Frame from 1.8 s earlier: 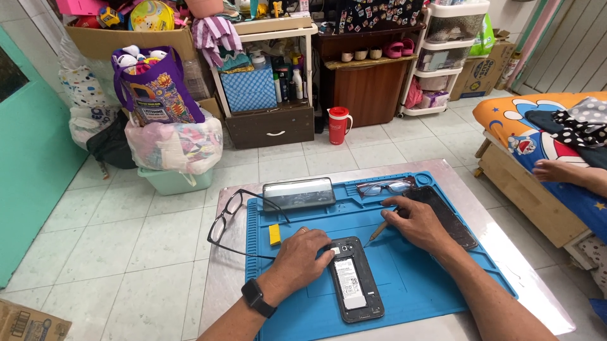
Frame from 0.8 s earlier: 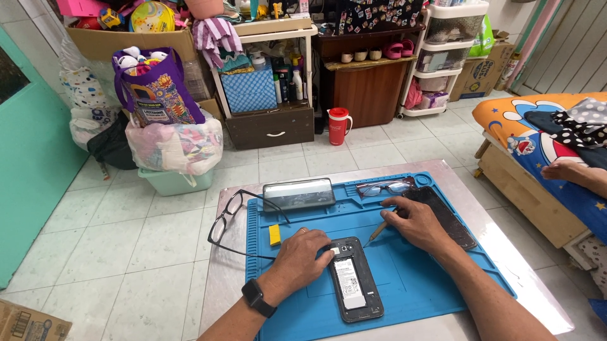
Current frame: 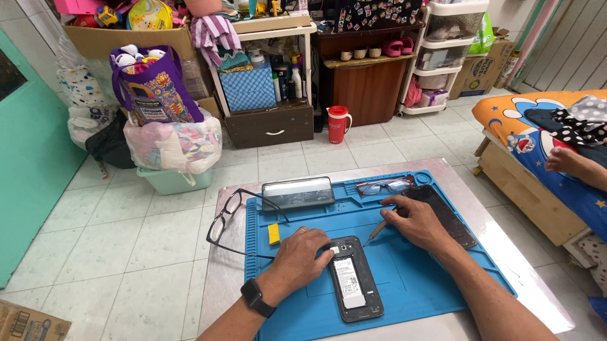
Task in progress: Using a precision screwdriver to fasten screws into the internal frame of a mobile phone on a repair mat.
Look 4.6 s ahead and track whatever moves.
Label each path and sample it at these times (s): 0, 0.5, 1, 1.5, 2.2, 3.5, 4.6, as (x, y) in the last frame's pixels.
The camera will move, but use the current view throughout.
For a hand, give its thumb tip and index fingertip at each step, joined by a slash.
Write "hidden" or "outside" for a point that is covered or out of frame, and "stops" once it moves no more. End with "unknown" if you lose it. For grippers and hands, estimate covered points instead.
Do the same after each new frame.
right hand: (384, 213)/(381, 204) (384, 213)/(380, 205) (384, 213)/(380, 205) (384, 213)/(380, 205) (384, 213)/(380, 205) (390, 211)/(382, 202) (368, 217)/(360, 194)

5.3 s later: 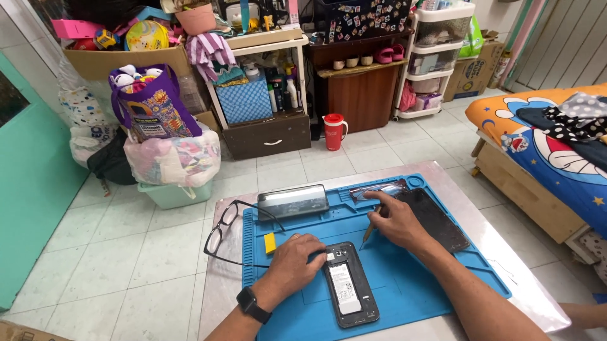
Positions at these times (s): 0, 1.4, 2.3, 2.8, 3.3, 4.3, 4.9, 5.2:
left hand: (326, 257)/(325, 247) (327, 257)/(326, 248) (328, 259)/(326, 248) (328, 259)/(326, 248) (328, 259)/(326, 248) (331, 259)/(325, 237) (340, 258)/(327, 240) (340, 258)/(326, 241)

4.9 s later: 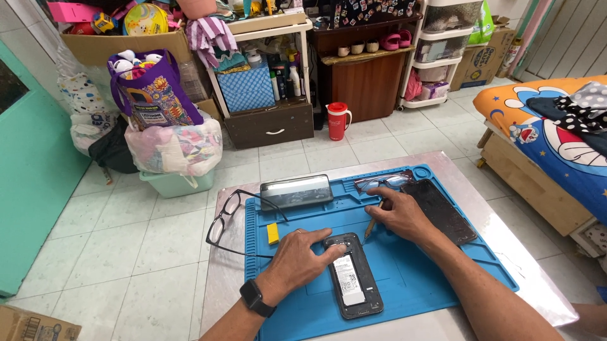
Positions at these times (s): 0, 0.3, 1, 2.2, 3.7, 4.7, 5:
gold precision screwdriver: (372, 224) (372, 223) (372, 224) (372, 224) (372, 225) (378, 200) (373, 195)
left hand: (344, 249)/(330, 231) (344, 249)/(330, 231) (337, 250)/(328, 236) (334, 252)/(330, 242) (333, 252)/(330, 241) (332, 245)/(329, 245) (332, 244)/(331, 244)
right hand: (367, 209)/(365, 195) (368, 208)/(365, 194) (368, 209)/(365, 195) (368, 208)/(365, 195) (369, 210)/(365, 195) (381, 189)/(382, 181) (378, 188)/(380, 187)

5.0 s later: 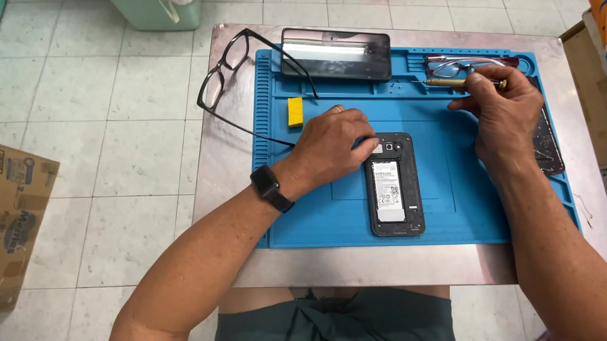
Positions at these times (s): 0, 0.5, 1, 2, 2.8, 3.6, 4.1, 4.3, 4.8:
gold precision screwdriver: (455, 83) (446, 85) (458, 83) (421, 115) (424, 102) (400, 119) (406, 123) (397, 121) (424, 126)
left hand: (377, 141)/(371, 140) (378, 139)/(371, 141) (375, 138)/(371, 137) (389, 139)/(396, 122) (376, 108)/(382, 101) (344, 79)/(349, 73) (346, 84)/(356, 78) (345, 82)/(355, 78) (362, 79)/(375, 73)
right hand: (470, 75)/(473, 72) (457, 78)/(460, 80) (472, 72)/(472, 76) (434, 100)/(430, 96) (445, 91)/(442, 85) (404, 133)/(403, 120) (411, 135)/(406, 119) (404, 137)/(400, 122) (428, 148)/(436, 126)

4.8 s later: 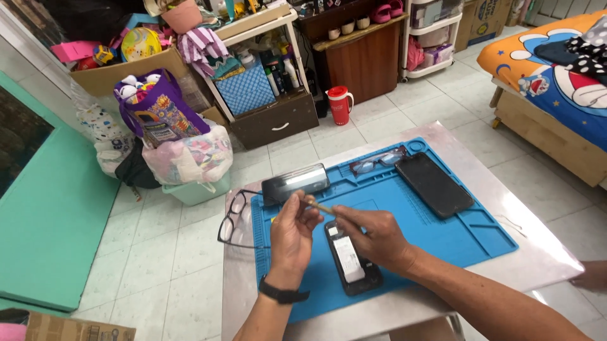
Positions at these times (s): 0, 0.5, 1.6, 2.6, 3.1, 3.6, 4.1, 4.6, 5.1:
gold precision screwdriver: (329, 210) (348, 231) (339, 241) (355, 241) (351, 239) (354, 239) stops
left hand: (294, 198)/(303, 191) (308, 205)/(319, 197) (318, 214)/(328, 206) (323, 216)/(329, 210) (328, 214)/(335, 210) stops
right hand: (339, 221)/(334, 208) (362, 247)/(359, 240) (350, 253)/(348, 245) (367, 255)/(364, 245) (363, 254)/(358, 242) (364, 256)/(362, 241) stops

